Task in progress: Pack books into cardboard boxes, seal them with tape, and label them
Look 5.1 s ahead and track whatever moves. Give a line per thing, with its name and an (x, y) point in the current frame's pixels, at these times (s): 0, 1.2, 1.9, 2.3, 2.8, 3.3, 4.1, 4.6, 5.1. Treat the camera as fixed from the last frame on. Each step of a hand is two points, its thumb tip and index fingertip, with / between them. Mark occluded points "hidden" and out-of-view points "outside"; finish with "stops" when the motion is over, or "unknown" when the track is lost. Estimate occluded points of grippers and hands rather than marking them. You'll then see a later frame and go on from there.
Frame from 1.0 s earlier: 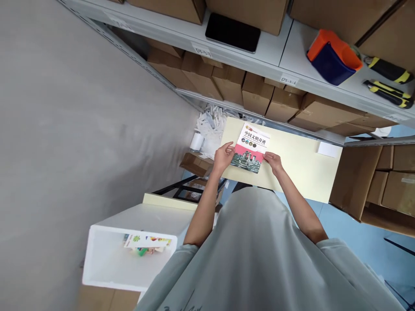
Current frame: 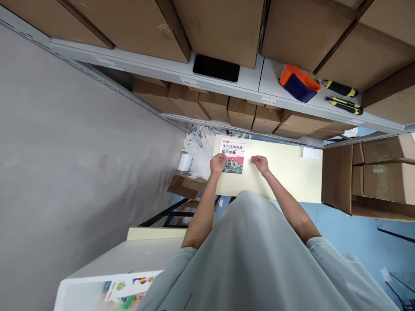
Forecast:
translucent white foam wrap sheet: (200, 164) (200, 164) (200, 164) (200, 164) (202, 162) (200, 164) (163, 174) (170, 183) (254, 183)
left hand: (225, 157)/(226, 154) (186, 190)/(190, 187) (194, 180)/(194, 179) (207, 176)/(207, 176) (213, 169)/(212, 170) (207, 173)/(207, 173) (171, 182)/(174, 180) (181, 195)/(181, 185) (264, 194)/(262, 192)
right hand: (251, 158)/(252, 158) (202, 173)/(208, 173) (203, 161)/(203, 160) (214, 160)/(214, 158) (220, 159)/(220, 156) unknown

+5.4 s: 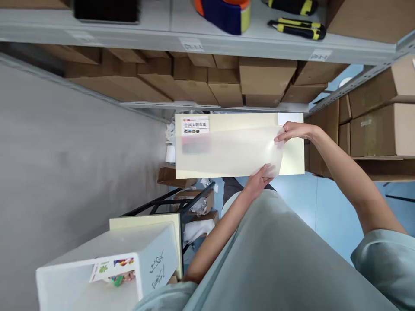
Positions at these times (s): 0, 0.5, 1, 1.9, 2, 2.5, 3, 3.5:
translucent white foam wrap sheet: (233, 152) (240, 151) (232, 151) (223, 153) (228, 151) (234, 151) (247, 157) (234, 152)
left hand: (266, 164)/(268, 163) (271, 164)/(270, 165) (226, 162)/(226, 159) (169, 152)/(173, 153) (172, 152)/(176, 153) (211, 153)/(200, 144) (222, 155)/(209, 145) (185, 139)/(187, 136)
right hand: (274, 145)/(277, 141) (283, 143)/(284, 145) (228, 148)/(229, 145) (218, 149)/(219, 149) (222, 148)/(223, 149) (260, 149)/(274, 141) (259, 149)/(270, 139) (197, 148)/(195, 147)

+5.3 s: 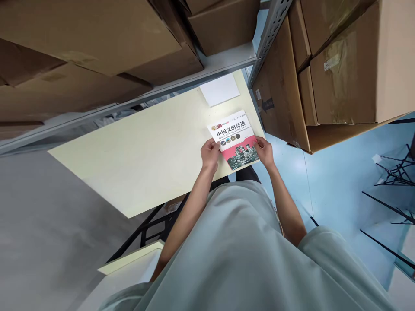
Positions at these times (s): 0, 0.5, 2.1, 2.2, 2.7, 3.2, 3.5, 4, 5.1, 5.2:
pink and white book: (235, 141) (238, 140) (204, 152) (204, 152) (203, 153) (206, 155) (192, 163) (164, 175) (198, 158) (206, 153)
translucent white foam wrap sheet: (169, 168) (169, 168) (167, 171) (167, 171) (166, 170) (167, 173) (155, 180) (129, 190) (152, 179) (158, 175)
right hand: (253, 141)/(251, 140) (259, 139)/(258, 138) (219, 151)/(222, 144) (217, 151)/(221, 143) (217, 150)/(221, 143) (215, 151)/(220, 150) (180, 174)/(189, 169) (169, 173)/(178, 167) (208, 155)/(212, 151) (214, 151)/(218, 148)

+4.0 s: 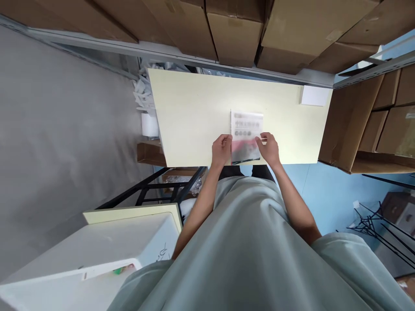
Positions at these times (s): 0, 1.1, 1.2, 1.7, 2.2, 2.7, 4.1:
pink and white book: (246, 137) (271, 137) (277, 136) (283, 139) stops
translucent white foam wrap sheet: (211, 136) (229, 137) (235, 136) (228, 136) stops
yellow and black utility knife: hidden hidden hidden outside outside (339, 25) (264, 123)
left hand: (231, 136)/(233, 140) (252, 141)/(253, 136) (259, 140)/(259, 136) (279, 127)/(281, 123) outside (285, 92)/(289, 85) (260, 113)/(257, 120)
right hand: (255, 137)/(259, 137) (285, 137)/(283, 137) (288, 137)/(287, 137) (306, 130)/(303, 129) outside (367, 43)/(382, 10) (267, 130)/(270, 118)

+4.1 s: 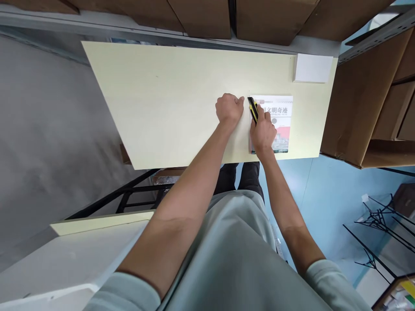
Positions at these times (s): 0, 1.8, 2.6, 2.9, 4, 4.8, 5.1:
pink and white book: (275, 124) (275, 124) (275, 124) (275, 124) (278, 127) (239, 118) (102, 112)
translucent white foam wrap sheet: (201, 125) (270, 130) (287, 137) (287, 137) (286, 127) (233, 128) hidden
yellow and black utility knife: (254, 111) (255, 164) hidden hidden hidden hidden hidden
left hand: (243, 97)/(240, 106) (253, 104)/(246, 113) unknown
right hand: (253, 119)/(257, 104) (263, 178)/(258, 163) unknown

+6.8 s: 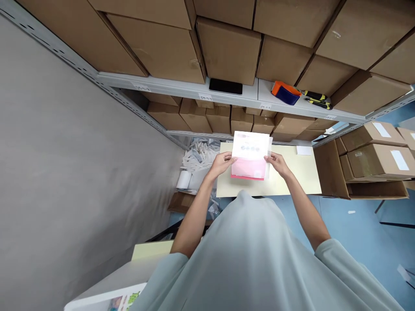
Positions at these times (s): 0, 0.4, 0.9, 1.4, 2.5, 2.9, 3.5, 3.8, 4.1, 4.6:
pink and white book: (250, 156) (261, 145) (234, 157) stops
translucent white foam wrap sheet: (252, 156) (261, 145) (235, 157) stops
left hand: (239, 159)/(237, 157) (264, 163)/(265, 159) (224, 160)/(225, 159) (223, 159)/(223, 158) (208, 261)/(211, 256) outside outside outside outside outside
right hand: (265, 157)/(262, 156) (251, 149)/(247, 149) (246, 155)/(247, 155) (241, 154)/(242, 155) (231, 217)/(227, 214) outside outside outside outside outside

